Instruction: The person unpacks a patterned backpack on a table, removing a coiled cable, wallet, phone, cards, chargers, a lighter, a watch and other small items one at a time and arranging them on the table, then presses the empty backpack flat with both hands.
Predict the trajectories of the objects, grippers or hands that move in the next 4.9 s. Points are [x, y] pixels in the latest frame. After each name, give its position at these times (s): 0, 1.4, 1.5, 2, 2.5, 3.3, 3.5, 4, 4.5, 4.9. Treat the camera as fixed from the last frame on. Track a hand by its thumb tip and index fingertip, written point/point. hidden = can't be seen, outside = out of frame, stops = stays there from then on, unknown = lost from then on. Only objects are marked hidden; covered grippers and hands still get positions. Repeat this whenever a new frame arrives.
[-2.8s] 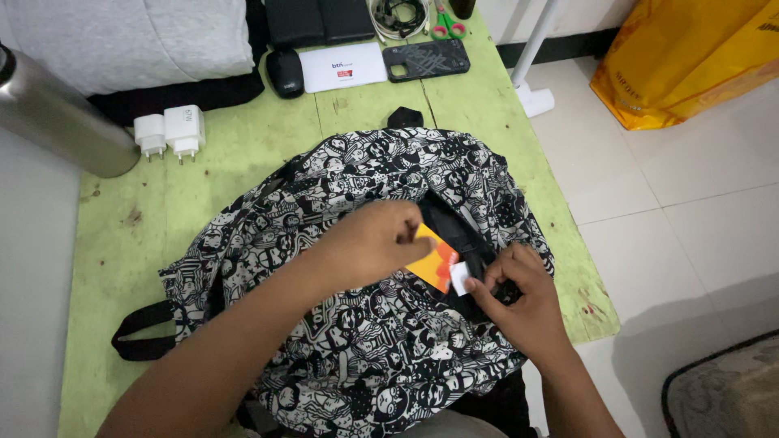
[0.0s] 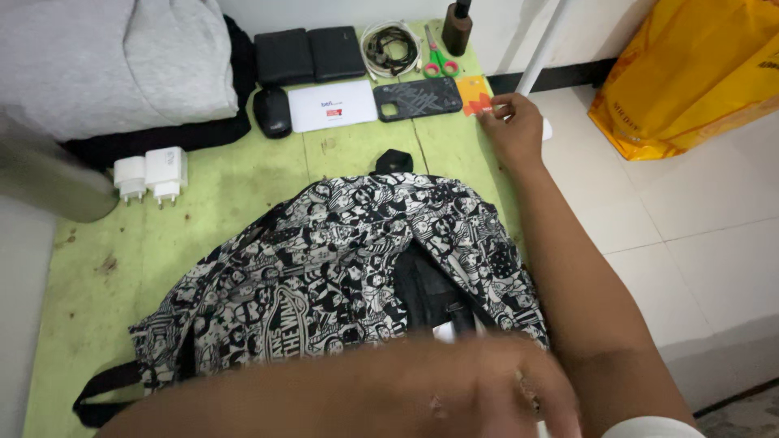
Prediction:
small white folded paper: [444, 332] [434, 301] [423, 281] [387, 169] [455, 88] [489, 92] [483, 95] [478, 94] stops
left hand: outside/[518, 437] [405, 278]/[399, 283] [401, 253]/[401, 262] [369, 146]/[365, 150] [383, 166]/[379, 148] [470, 120]/[470, 91] [468, 127]/[469, 93] [475, 134]/[478, 103] [472, 132]/[472, 106] [472, 134]/[471, 107]
right hand: [481, 117]/[494, 105] [447, 307]/[442, 299] [442, 298]/[448, 288] [395, 183]/[400, 187] [459, 102]/[472, 97] [497, 95]/[507, 96] [498, 99]/[506, 98] [494, 106]/[499, 103] [486, 110]/[494, 103] [485, 109]/[494, 105]

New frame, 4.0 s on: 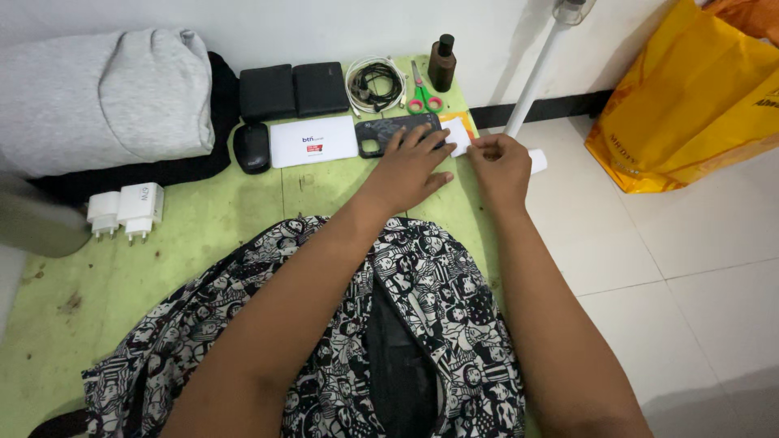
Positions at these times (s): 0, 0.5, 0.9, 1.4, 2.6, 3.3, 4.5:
left hand: [449, 177]/[453, 146] [447, 176]/[448, 148] [447, 177]/[447, 149] [433, 232]/[445, 209] [320, 399]/[344, 369] [334, 388]/[339, 366] [344, 339]/[344, 317]
right hand: [470, 149]/[476, 146] [462, 152]/[471, 145] [462, 152]/[471, 147] [463, 156]/[475, 139] [349, 390]/[372, 365] [393, 363]/[413, 352] [380, 362]/[398, 351]

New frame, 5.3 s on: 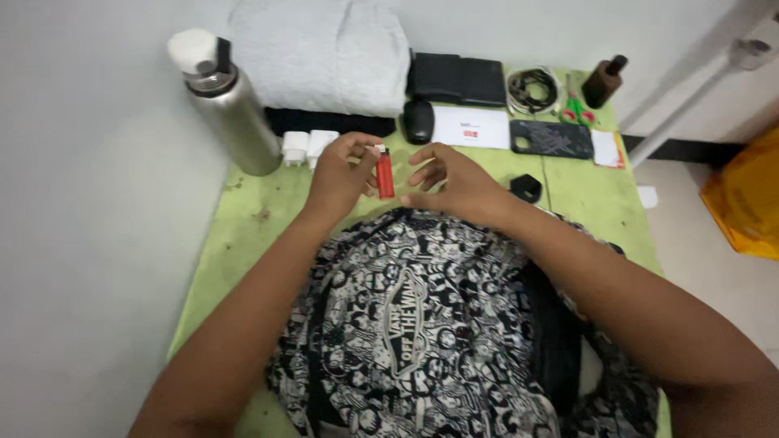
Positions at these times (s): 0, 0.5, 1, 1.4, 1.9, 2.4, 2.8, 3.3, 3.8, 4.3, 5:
black-and-white patterned backpack: [444, 335] [444, 335] [444, 335] [444, 335] [444, 335] [444, 335] [444, 335] [461, 322] stops
red lighter: [385, 174] [359, 157] [349, 157] stops
slim gray vape pen: hidden hidden hidden hidden hidden hidden hidden hidden hidden [531, 277] [536, 243]
left hand: [379, 152]/[380, 145] [348, 177]/[338, 175] [335, 174]/[327, 174] [326, 174]/[300, 137] [331, 170]/[316, 142] [338, 170]/[324, 136] [438, 231]/[444, 203] [534, 267]/[519, 261] [526, 290]/[525, 276] [526, 292]/[519, 275] [538, 249]/[530, 233]
right hand: [410, 199]/[414, 173] [363, 157]/[363, 162] [350, 157]/[358, 161] [345, 165]/[357, 157] [340, 164]/[350, 153] [360, 139]/[363, 144] [490, 259]/[497, 255] [538, 298]/[534, 298] [577, 261]/[568, 283] [574, 260]/[566, 282] [558, 267]/[556, 276]

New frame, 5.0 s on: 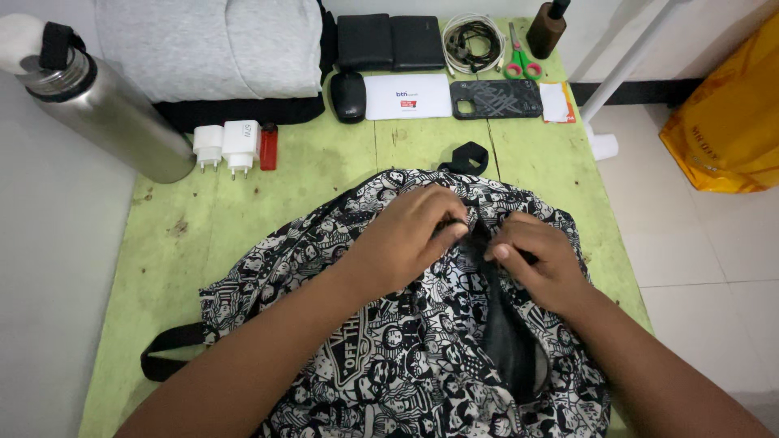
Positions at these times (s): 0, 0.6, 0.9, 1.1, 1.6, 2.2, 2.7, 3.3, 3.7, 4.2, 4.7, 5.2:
slim gray vape pen: [460, 227] [443, 241] [362, 168] [311, 155] [298, 154] [287, 158] [278, 155] [274, 155] [284, 155] stops
left hand: [463, 234]/[455, 216] [450, 201]/[446, 188] [331, 169]/[319, 144] [264, 173]/[256, 171] [283, 193]/[267, 178] [280, 196]/[266, 180] [267, 187]/[257, 179] [262, 187]/[254, 179] [269, 188]/[256, 181] [282, 182]/[272, 167] [462, 258]/[456, 249] [482, 301]/[466, 281]
right hand: [495, 247]/[495, 256] [446, 252]/[460, 248] [362, 185]/[382, 192] [305, 159]/[321, 169] [290, 154]/[308, 162] [282, 166]/[303, 167] [277, 167]/[296, 158] [272, 170]/[285, 142] [277, 153]/[287, 137] [430, 251]/[460, 256] [483, 279]/[493, 271] [505, 264]/[514, 267]

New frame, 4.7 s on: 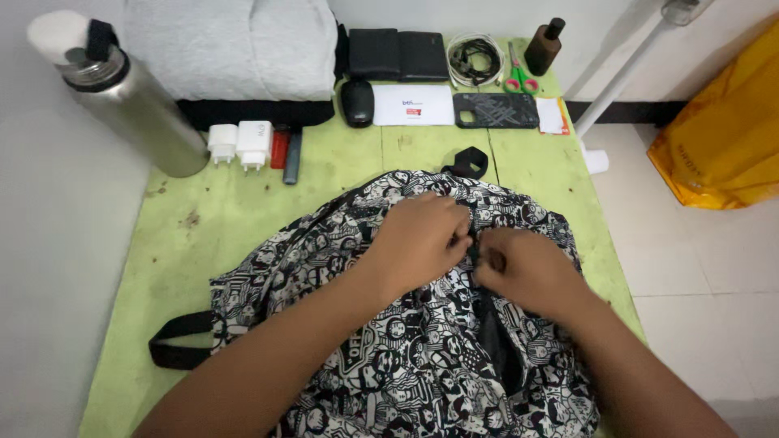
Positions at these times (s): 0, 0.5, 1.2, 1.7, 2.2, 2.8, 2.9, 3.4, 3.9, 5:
blue lighter: hidden hidden [478, 271] [466, 263] [459, 250] [460, 225] [450, 226] [333, 160] [313, 154] [301, 147]
left hand: [462, 247]/[457, 239] [481, 289]/[466, 270] [474, 287]/[464, 273] [445, 255]/[447, 243] [451, 238]/[460, 226] [454, 208]/[461, 190] [443, 208]/[451, 187] [298, 178]/[291, 164] [298, 184]/[285, 167] [289, 182]/[276, 167]
right hand: [481, 271]/[491, 263] [503, 257]/[512, 260] [505, 264]/[512, 258] [488, 266]/[490, 253] [465, 266]/[470, 255] [463, 236]/[472, 232] [455, 236]/[462, 231] [342, 166]/[350, 171] [316, 159]/[330, 152] [311, 173]/[314, 144]

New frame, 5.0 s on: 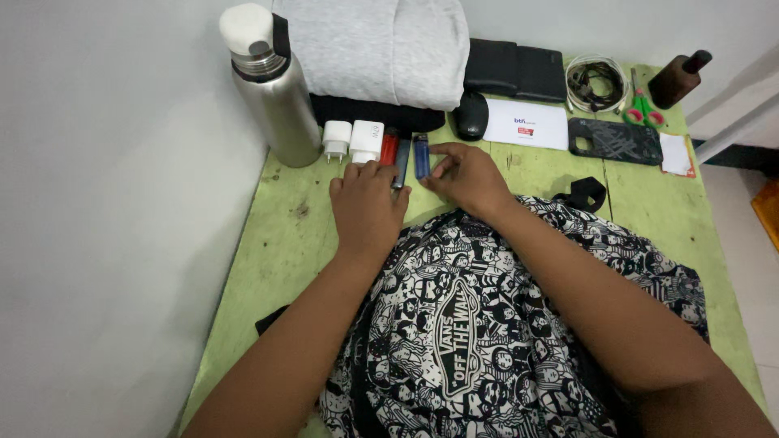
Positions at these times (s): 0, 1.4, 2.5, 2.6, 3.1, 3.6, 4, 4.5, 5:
small black item with blue label: hidden hidden hidden hidden hidden hidden [600, 305] [590, 291] [588, 224]
left hand: [407, 192]/[396, 175] [407, 193]/[396, 176] [626, 295]/[620, 276] [619, 308]/[619, 287] [610, 371]/[611, 343] [605, 347]/[596, 324] [584, 310]/[599, 296] [584, 290]/[602, 280] [533, 219]/[541, 192]
right hand: [424, 184]/[429, 154] [419, 179]/[429, 158] [636, 283]/[626, 314] [643, 275]/[630, 313] [671, 269]/[641, 310] [658, 274]/[633, 310] [616, 286]/[604, 304] [594, 312]/[596, 305] [583, 244]/[598, 253]

